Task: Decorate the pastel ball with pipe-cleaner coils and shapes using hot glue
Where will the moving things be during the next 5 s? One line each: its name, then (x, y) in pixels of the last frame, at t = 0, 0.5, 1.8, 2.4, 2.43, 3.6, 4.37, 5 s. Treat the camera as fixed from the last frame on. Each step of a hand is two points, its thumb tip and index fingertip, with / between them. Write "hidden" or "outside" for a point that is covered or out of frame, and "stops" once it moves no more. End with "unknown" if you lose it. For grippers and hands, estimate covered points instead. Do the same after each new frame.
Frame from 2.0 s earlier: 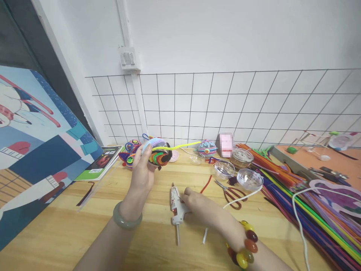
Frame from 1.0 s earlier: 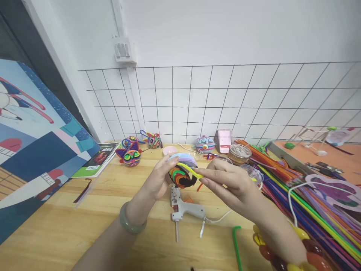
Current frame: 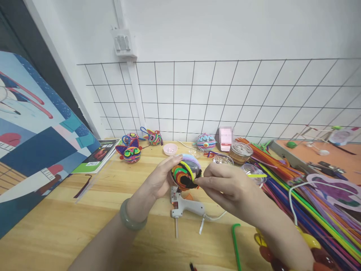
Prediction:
pastel ball with colorful pipe-cleaner coils: (186, 172) (187, 173) (188, 172) (188, 170) (188, 170) (193, 175) (195, 179) (196, 180)
left hand: (183, 155)/(191, 160) (184, 155)/(190, 162) (189, 163)/(193, 162) (193, 165)/(188, 159) (193, 165)/(188, 159) (198, 175)/(195, 165) (200, 179)/(198, 171) (202, 179)/(200, 169)
right hand: (203, 184)/(195, 186) (203, 184)/(195, 187) (202, 181)/(195, 184) (204, 179)/(196, 181) (204, 179)/(195, 181) (206, 178)/(202, 183) (206, 176)/(203, 181) (206, 177)/(208, 183)

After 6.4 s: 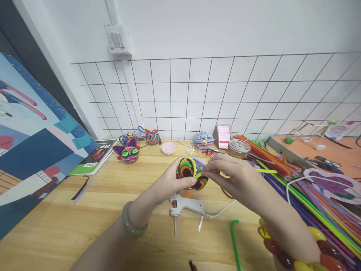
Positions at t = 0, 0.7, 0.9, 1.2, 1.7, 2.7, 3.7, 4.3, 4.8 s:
pastel ball with colorful pipe-cleaner coils: (192, 173) (192, 175) (190, 177) (188, 175) (186, 177) (177, 165) (162, 156) (178, 166) (181, 168)
yellow pipe cleaner: (201, 175) (196, 178) (195, 179) (196, 173) (191, 177) (194, 152) (172, 142) (191, 153) (194, 155)
white hot glue gun: (182, 204) (182, 204) (182, 204) (182, 204) (182, 204) (182, 204) (200, 202) (217, 205) (218, 204)
left hand: (198, 179)/(197, 163) (194, 169)/(194, 161) (196, 171)/(192, 163) (192, 167)/(190, 161) (193, 167)/(192, 166) (179, 156)/(181, 155) (163, 147)/(163, 147) (180, 157)/(176, 159) (184, 160)/(179, 160)
right hand: (207, 172)/(207, 177) (205, 175)/(199, 179) (202, 177)/(197, 181) (201, 173)/(194, 174) (196, 175)/(191, 176) (193, 176)/(189, 174) (199, 210)/(199, 215) (209, 211)/(204, 203) (210, 208)/(206, 205)

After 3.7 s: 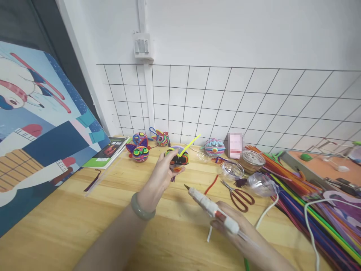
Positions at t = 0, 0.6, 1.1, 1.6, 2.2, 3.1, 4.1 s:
pastel ball with colorful pipe-cleaner coils: (177, 158) (192, 170) (194, 173) (195, 173) (196, 173) (195, 173) (185, 159)
yellow pipe cleaner: (188, 146) (206, 159) (209, 162) (209, 163) (210, 163) (209, 163) (197, 147)
white hot glue gun: (213, 210) (233, 215) (234, 213) (233, 211) (234, 212) (233, 212) (195, 240)
left hand: (179, 150)/(178, 150) (195, 161)/(190, 163) (199, 165)/(192, 164) (200, 165)/(193, 163) (200, 165)/(194, 165) (200, 165)/(193, 165) (185, 152)/(185, 153)
right hand: (212, 218)/(212, 223) (225, 220)/(219, 212) (226, 218)/(221, 214) (225, 217)/(222, 214) (226, 218)/(223, 216) (226, 219)/(224, 221) (216, 252)/(196, 235)

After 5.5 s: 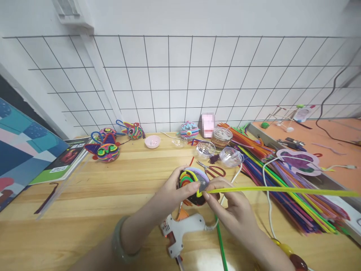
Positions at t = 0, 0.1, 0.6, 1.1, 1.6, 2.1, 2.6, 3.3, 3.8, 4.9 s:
yellow pipe cleaner: (262, 189) (263, 188) (263, 188) (263, 190) (265, 197) (266, 207) (266, 205) (263, 197) stops
left hand: (198, 181)/(198, 172) (201, 187)/(199, 171) (200, 197)/(199, 171) (200, 194)/(197, 170) (198, 190)/(195, 171) (195, 177)/(191, 171) (194, 175)/(192, 171) (200, 191)/(196, 170) (197, 200)/(195, 167) (197, 202)/(196, 169)
right hand: (206, 193)/(205, 197) (207, 193)/(205, 197) (206, 193)/(205, 199) (206, 194)/(205, 199) (204, 198)/(202, 201) (203, 201)/(199, 203) (203, 200)/(201, 203) stops

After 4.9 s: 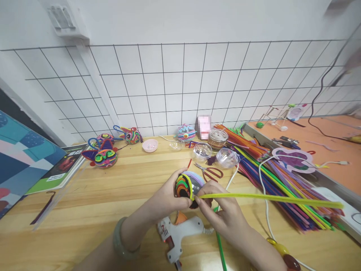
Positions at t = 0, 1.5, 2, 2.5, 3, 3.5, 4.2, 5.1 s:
pastel ball with colorful pipe-cleaner coils: (190, 190) (189, 190) (191, 191) (195, 188) (200, 184) (197, 185) (191, 190) (191, 191)
yellow pipe cleaner: (257, 197) (228, 176) (233, 177) (236, 183) (232, 179) (233, 183) (234, 190) (232, 178)
left hand: (194, 205)/(192, 172) (192, 202)/(192, 176) (193, 190)/(193, 173) (169, 164)/(184, 162) (158, 159)/(160, 165) (196, 196)/(185, 164) (199, 208)/(195, 171) (200, 202)/(192, 171)
right hand: (200, 200)/(197, 203) (203, 186)/(203, 190) (197, 193)/(200, 193) (199, 191)/(199, 167) (209, 185)/(205, 163) (202, 187)/(203, 167) (196, 196)/(196, 170) (200, 194)/(201, 190)

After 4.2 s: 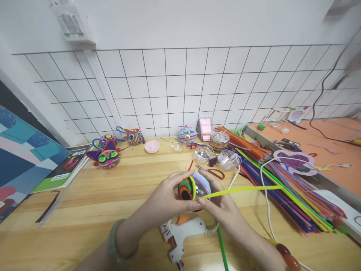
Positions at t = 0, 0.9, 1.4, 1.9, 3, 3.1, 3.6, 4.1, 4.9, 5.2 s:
pastel ball with colorful pipe-cleaner coils: (193, 190) (193, 191) (199, 188) (206, 184) stops
yellow pipe cleaner: (235, 190) (233, 179) (234, 172) (227, 173) (233, 172) stops
left hand: (201, 207)/(198, 172) (202, 201)/(194, 171) (188, 181)/(194, 168) (184, 174)/(181, 181) (172, 165)/(170, 172) (175, 168)/(169, 176) (185, 178)/(170, 185) (176, 166)/(172, 188) (189, 186)/(179, 176) (187, 183)/(179, 175)
right hand: (199, 196)/(198, 170) (202, 194)/(203, 190) (206, 189)/(210, 186) (216, 180)/(207, 167) (217, 176)/(211, 163) (216, 176)/(212, 161) (216, 177)/(211, 163) (215, 179)/(211, 161) (215, 178)/(211, 162) (215, 178)/(208, 169)

